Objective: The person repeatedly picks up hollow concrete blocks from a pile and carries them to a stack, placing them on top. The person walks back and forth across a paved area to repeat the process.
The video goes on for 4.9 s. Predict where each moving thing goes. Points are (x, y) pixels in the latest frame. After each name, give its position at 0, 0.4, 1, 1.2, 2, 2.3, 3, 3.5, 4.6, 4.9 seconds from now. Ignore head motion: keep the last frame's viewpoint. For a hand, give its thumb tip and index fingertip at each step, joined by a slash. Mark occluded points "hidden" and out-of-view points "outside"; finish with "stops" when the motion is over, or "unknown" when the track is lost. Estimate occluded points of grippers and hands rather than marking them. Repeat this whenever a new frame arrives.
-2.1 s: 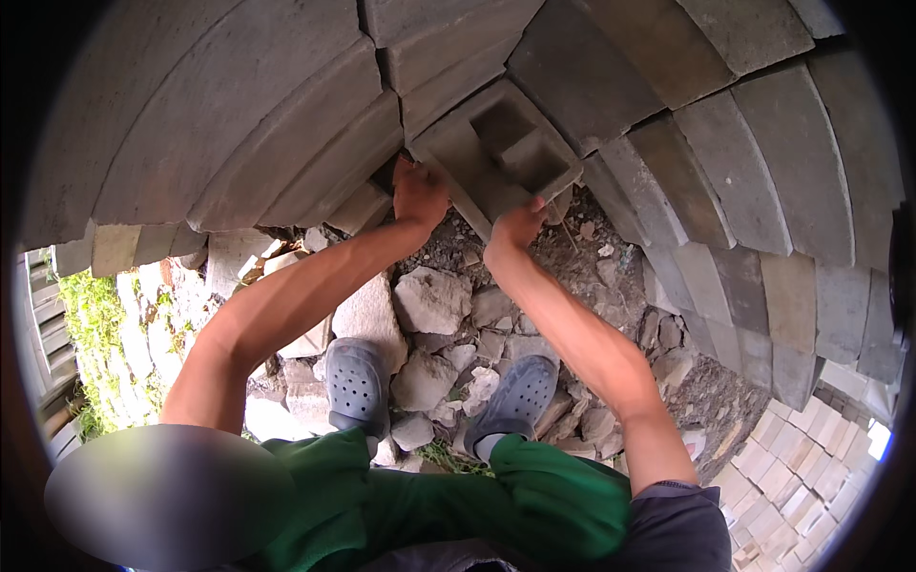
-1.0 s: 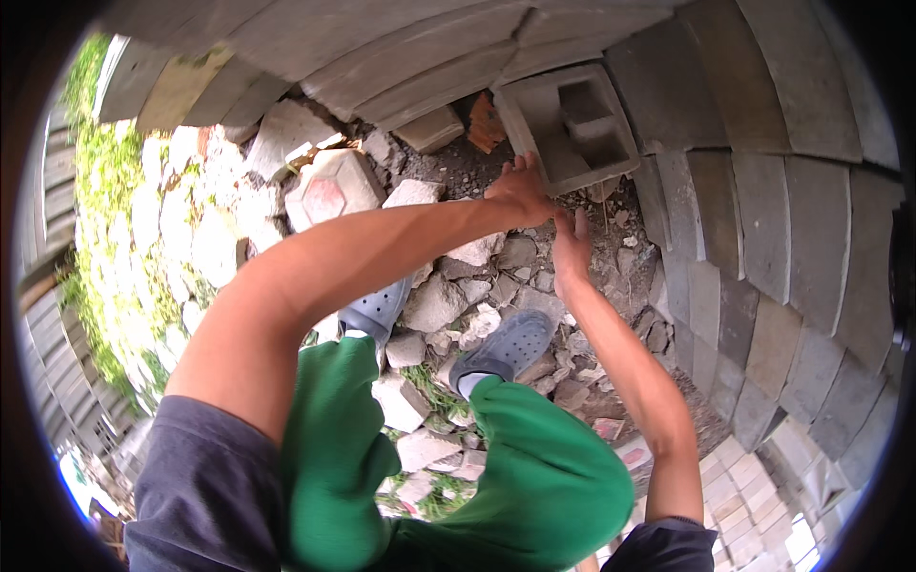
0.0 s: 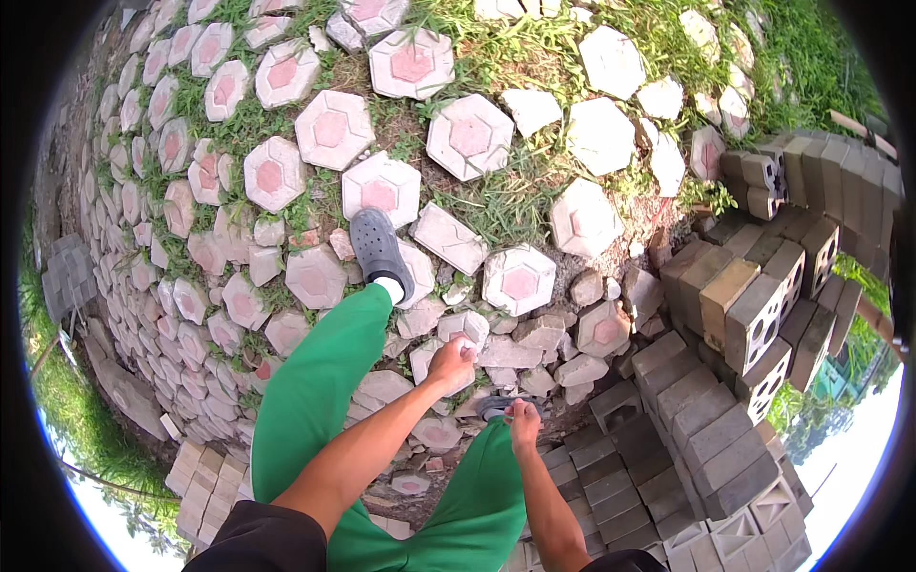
left hand: (472, 351)/(470, 351) (274, 213)/(280, 239) unknown
right hand: (519, 398)/(514, 406) (287, 200)/(294, 215) unknown

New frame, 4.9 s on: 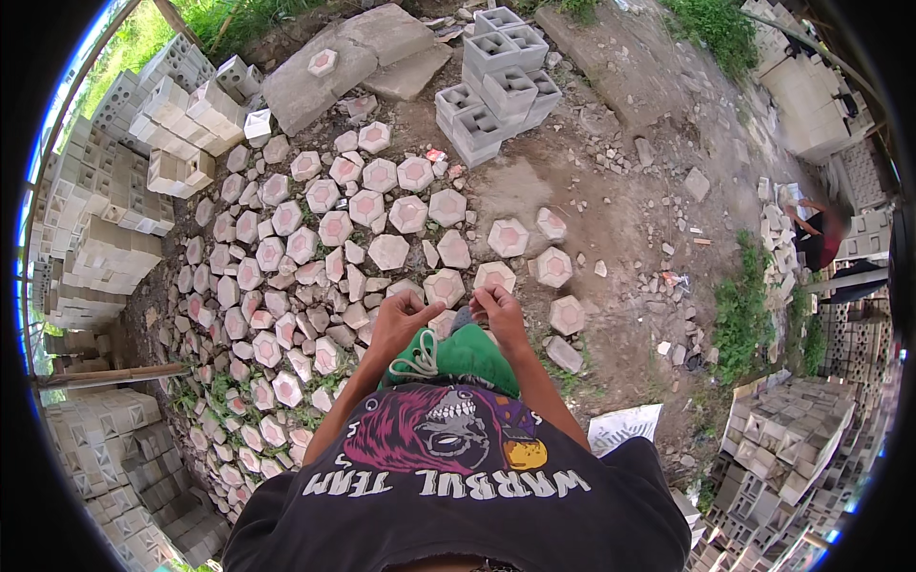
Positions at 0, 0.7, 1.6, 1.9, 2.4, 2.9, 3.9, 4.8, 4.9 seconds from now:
left hand: (439, 307)/(421, 318) (517, 210)/(517, 222) (521, 106)/(511, 115) (523, 95)/(524, 111) (564, 80)/(569, 87) (556, 68)/(552, 70) (515, 99)/(505, 111) (512, 107)/(498, 114) (513, 108)/(499, 115)
right hand: (480, 290)/(475, 296) (554, 255)/(547, 261) (578, 129)/(573, 134) (584, 110)/(580, 116) (608, 85)/(605, 89) (596, 70)/(593, 73) (529, 80)/(534, 84) (516, 87)/(517, 88) (515, 87)/(516, 88)

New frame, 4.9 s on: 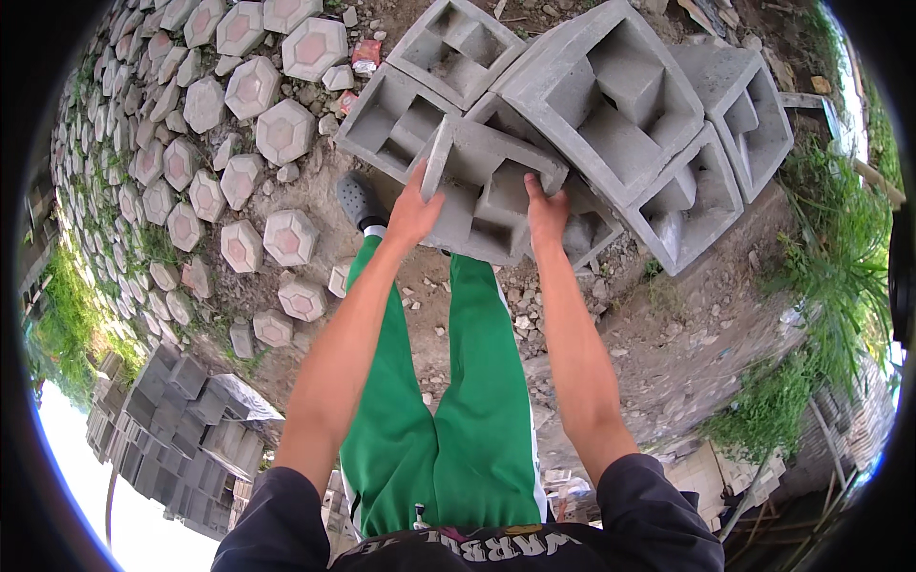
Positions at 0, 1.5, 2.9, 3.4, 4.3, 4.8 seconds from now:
square hollow concrete block: (487, 190) (461, 265) (154, 369) hidden hidden hidden
left hand: (440, 194)/(422, 159) (392, 240)/(419, 242) (169, 373)/(173, 338) (56, 287)/(60, 249) unknown
right hand: (529, 176)/(541, 171) (551, 213)/(510, 213) (78, 275)/(118, 282) unknown

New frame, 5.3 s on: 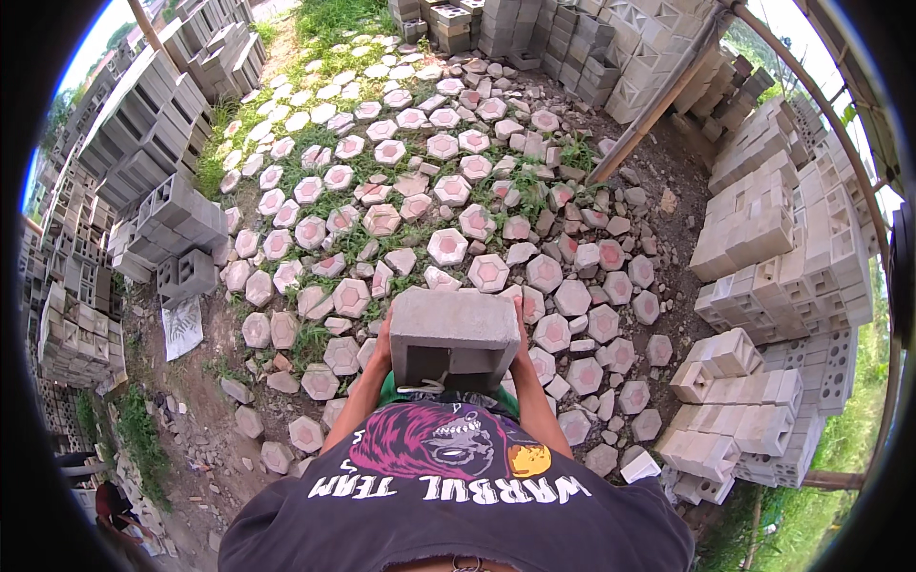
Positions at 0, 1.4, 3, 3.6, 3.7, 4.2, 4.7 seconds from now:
square hollow concrete block: (454, 339) (462, 147) (479, 37) (499, 18) (502, 18) (525, 9) (532, 3)
left hand: (392, 309)/(415, 311) (425, 109)/(439, 127) (458, 20)/(465, 33) (472, 6)/(480, 16) (478, 6)/(485, 16) outside/(509, 13) (511, 3)/(518, 11)

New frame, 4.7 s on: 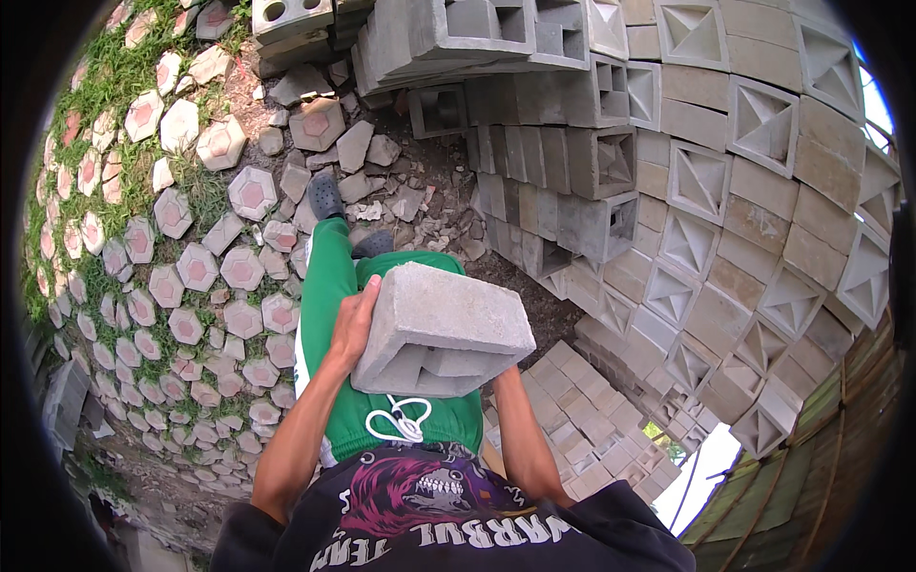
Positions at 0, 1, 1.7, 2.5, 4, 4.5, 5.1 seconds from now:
square hollow concrete block: (441, 330) (451, 180) (436, 131) (438, 130) (448, 106) stops
left hand: (371, 279)/(385, 304) (405, 166)/(413, 172) (406, 124)/(412, 127) (418, 138)/(408, 128) (434, 115)/(421, 108) (424, 194)/(422, 199) (423, 223)/(422, 239)

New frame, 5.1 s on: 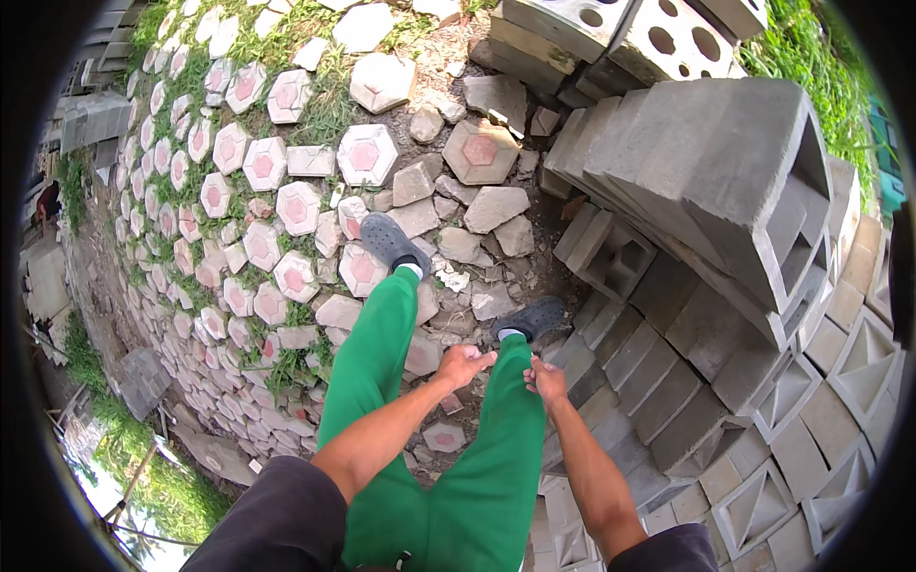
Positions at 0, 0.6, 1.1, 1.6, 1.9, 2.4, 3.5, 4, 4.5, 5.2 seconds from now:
left hand: (492, 355)/(477, 368) (273, 286)/(290, 285) (191, 313)/(202, 330) (89, 267)/(97, 289) (86, 241)/(93, 254) (66, 238)/(72, 246) (55, 253)/(59, 251) (60, 297)/(63, 293) (72, 321)/(73, 317) (77, 344)/(78, 341)
right hand: (532, 358)/(529, 374) (319, 255)/(327, 266) (198, 146)/(211, 153) (105, 143)/(108, 142) (101, 141)/(107, 140) (76, 156)/(81, 153) (55, 211)/(58, 204) (55, 263)/(57, 252) (65, 300)/(65, 290) (70, 330)/(71, 323)

